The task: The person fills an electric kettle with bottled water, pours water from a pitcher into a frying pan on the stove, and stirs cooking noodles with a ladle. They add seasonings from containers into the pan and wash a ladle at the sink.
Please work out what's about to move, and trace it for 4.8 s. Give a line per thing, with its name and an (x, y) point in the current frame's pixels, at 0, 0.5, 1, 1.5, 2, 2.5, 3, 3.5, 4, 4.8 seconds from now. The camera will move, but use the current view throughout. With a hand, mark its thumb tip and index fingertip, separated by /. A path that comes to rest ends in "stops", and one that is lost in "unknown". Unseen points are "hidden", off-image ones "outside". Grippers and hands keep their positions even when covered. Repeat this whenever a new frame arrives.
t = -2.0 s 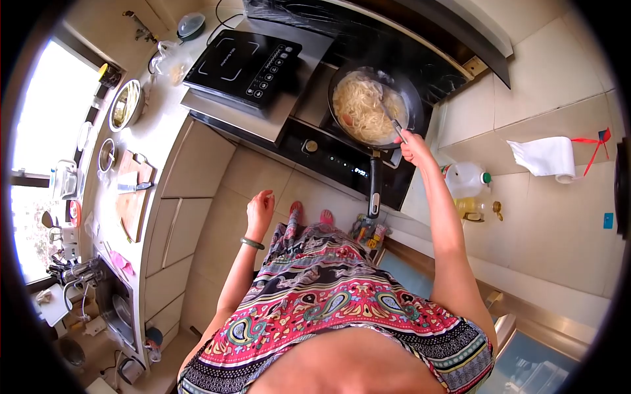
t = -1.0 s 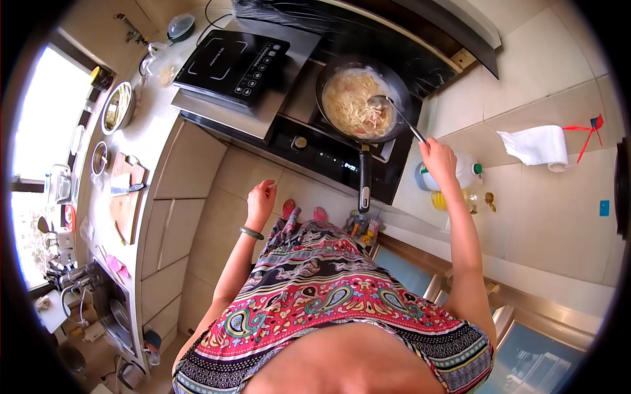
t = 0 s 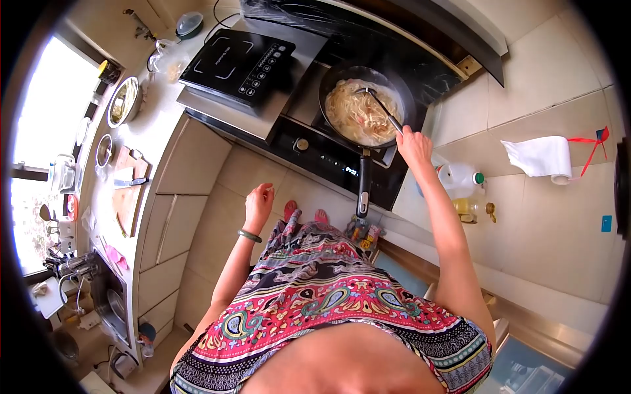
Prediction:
metal ladle: (386, 111) (404, 147) (383, 117) (397, 122) (385, 132) (398, 142) stops
water filter pitcher with white and blue lid: (63, 174) (63, 174) (63, 174) (63, 174) (63, 174) (63, 174) (63, 174) (63, 174) (59, 178) (78, 182)
left hand: (273, 191)/(271, 186) (288, 189)/(287, 184) (277, 204)/(275, 199) (276, 218)/(274, 213) (268, 217)/(267, 212) (185, 248)/(184, 243) (144, 272)/(145, 270) (129, 276)/(131, 276) unknown
right hand: (399, 132)/(407, 136) (420, 175)/(428, 179) (401, 135)/(395, 148) (415, 148)/(422, 146) (396, 156)/(402, 153) (406, 145)/(417, 146) (93, 168)/(97, 167) (57, 148)/(63, 152) (53, 160)/(58, 164) (67, 205)/(75, 218)

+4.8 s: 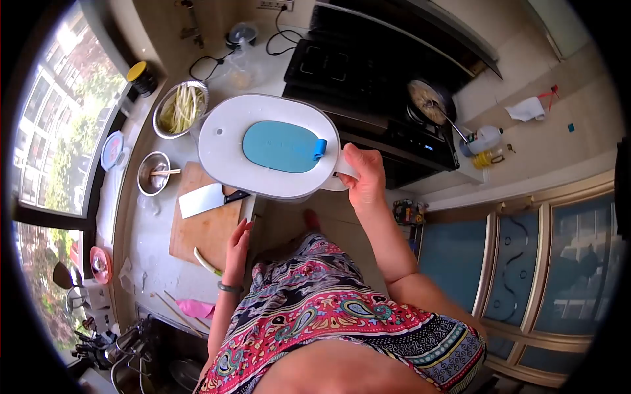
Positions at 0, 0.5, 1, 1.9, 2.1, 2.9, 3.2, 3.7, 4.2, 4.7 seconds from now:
water filter pitcher with white and blue lid: (271, 148) (447, 152) (473, 139) (466, 126) (465, 123) (462, 119) (461, 117) (459, 115) (460, 115) (463, 95)
left hand: (246, 233)/(247, 222) (407, 170)/(410, 167) (444, 141)/(448, 148) (440, 135)/(443, 143) (439, 133)/(443, 142) (436, 133)/(441, 143) (436, 131)/(440, 141) (436, 130)/(440, 140) (436, 132)/(440, 141) (436, 113)/(437, 121)
right hand: (349, 145)/(344, 170) (495, 166)/(488, 180) (512, 142)/(505, 145) (498, 111)/(492, 115) (497, 108)/(492, 114) (493, 101)/(488, 109) (492, 100)/(487, 107) (489, 98)/(486, 106) (490, 101)/(487, 110) (503, 110)/(497, 124)

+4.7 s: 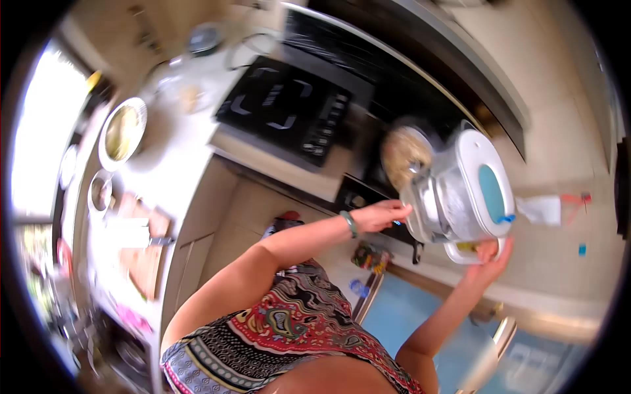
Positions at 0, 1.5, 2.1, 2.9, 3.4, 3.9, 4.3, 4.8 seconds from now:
metal ladle: (427, 188) (427, 188) (427, 188) (427, 188) (427, 188) (424, 192) (437, 178) (424, 178)
water filter pitcher with white and blue lid: (461, 191) (39, 232) (42, 223) stops
left hand: (410, 206)/(411, 214) (65, 240)/(72, 231) (66, 231)/(74, 224) (71, 236)/(75, 233) (152, 223)/(158, 229) (232, 174)/(246, 190) (306, 156)/(316, 173) (325, 199)/(339, 209)
right hand: (513, 239)/(494, 260) (34, 198)/(41, 202) (36, 190)/(41, 193) (89, 196)/(91, 196) (267, 236)/(269, 236) (433, 219)/(442, 215) (453, 199)/(459, 196) (442, 189)/(436, 198)

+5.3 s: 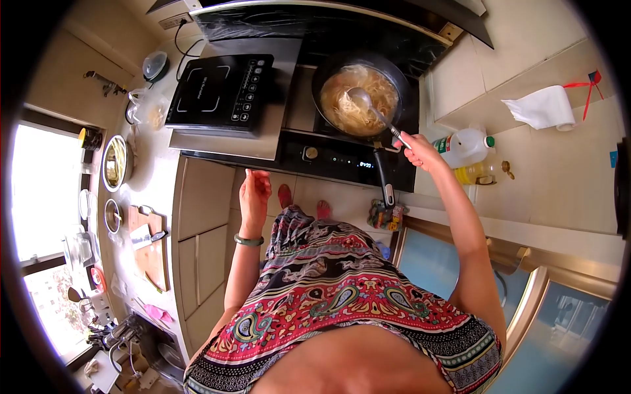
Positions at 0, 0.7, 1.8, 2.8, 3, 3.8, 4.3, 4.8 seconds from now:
metal ladle: (382, 118) (372, 92) (382, 99) (393, 123) (396, 128) (398, 137) stops
small yellow seasoning box: hidden hidden hidden outside outside outside outside (239, 73)
right hand: (400, 133)/(396, 148) (386, 108)/(393, 107) (401, 123)/(403, 113) (409, 147)/(417, 145) (417, 138)/(427, 135) outside outside (251, 90)/(251, 51)

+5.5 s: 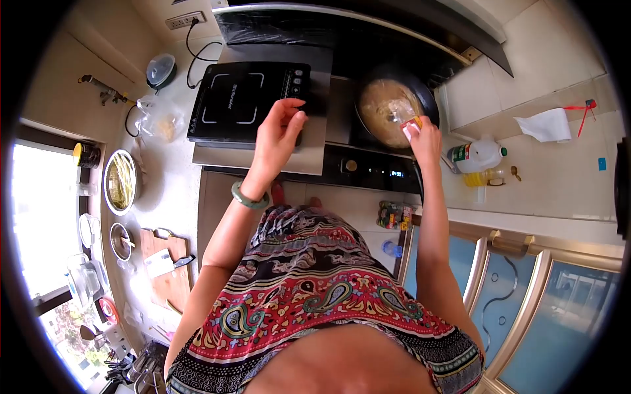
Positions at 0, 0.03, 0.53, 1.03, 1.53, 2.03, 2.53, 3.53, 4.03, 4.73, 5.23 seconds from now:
small yellow seasoning box: (409, 122) (412, 121) (410, 113) (406, 112) (405, 106) (408, 98) (419, 93) outside outside stops
left hand: (300, 114)/(302, 104) (296, 118)/(297, 108) (264, 139)/(265, 130) (273, 130)/(274, 123) (275, 132)/(278, 125) (272, 133)/(275, 126) (266, 127)/(269, 121) (198, 116)/(203, 112) (190, 117)/(195, 113) (176, 122)/(181, 118) (212, 43)/(173, 16)
right hand: (412, 128)/(420, 120) (414, 127)/(422, 120) (411, 116)/(420, 114) (408, 113)/(415, 113) (407, 110)/(414, 110) (409, 104)/(416, 103) (429, 86)/(431, 81) outside outside outside outside

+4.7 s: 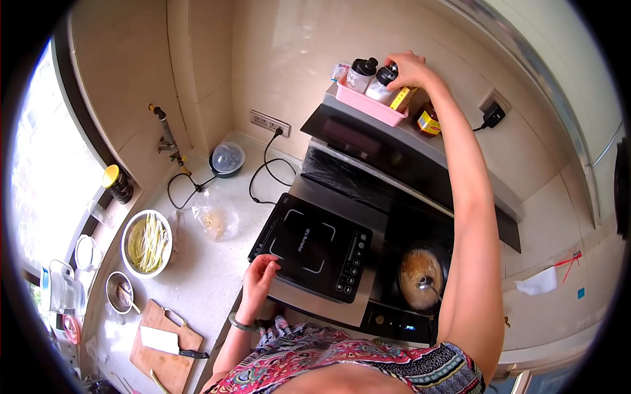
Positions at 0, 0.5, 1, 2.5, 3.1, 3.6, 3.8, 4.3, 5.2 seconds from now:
glass salt jar with black rim: (381, 87) (374, 168) (374, 278) (393, 291) (405, 295) (408, 297) (406, 294) (407, 289) (396, 287)
black jar lid with attached spoon: (388, 73) (399, 147) (408, 282) (442, 287) (431, 305) (430, 305) (434, 304) (438, 299) (431, 291)
left hand: (275, 263)/(278, 259) (355, 227)/(335, 182) (376, 294)/(376, 268) (395, 304)/(398, 283) (401, 307)/(409, 287) (404, 308)/(415, 289) (403, 306)/(412, 287) (405, 302)/(410, 282) (396, 301)/(398, 280)
right hand: (392, 88)/(388, 65) (401, 168)/(398, 136) (413, 286)/(415, 275) (449, 290)/(449, 289) (438, 304)/(439, 302) (437, 304)/(437, 303) (441, 303)/(438, 302) (446, 300)/(442, 298) (438, 290)/(440, 283)

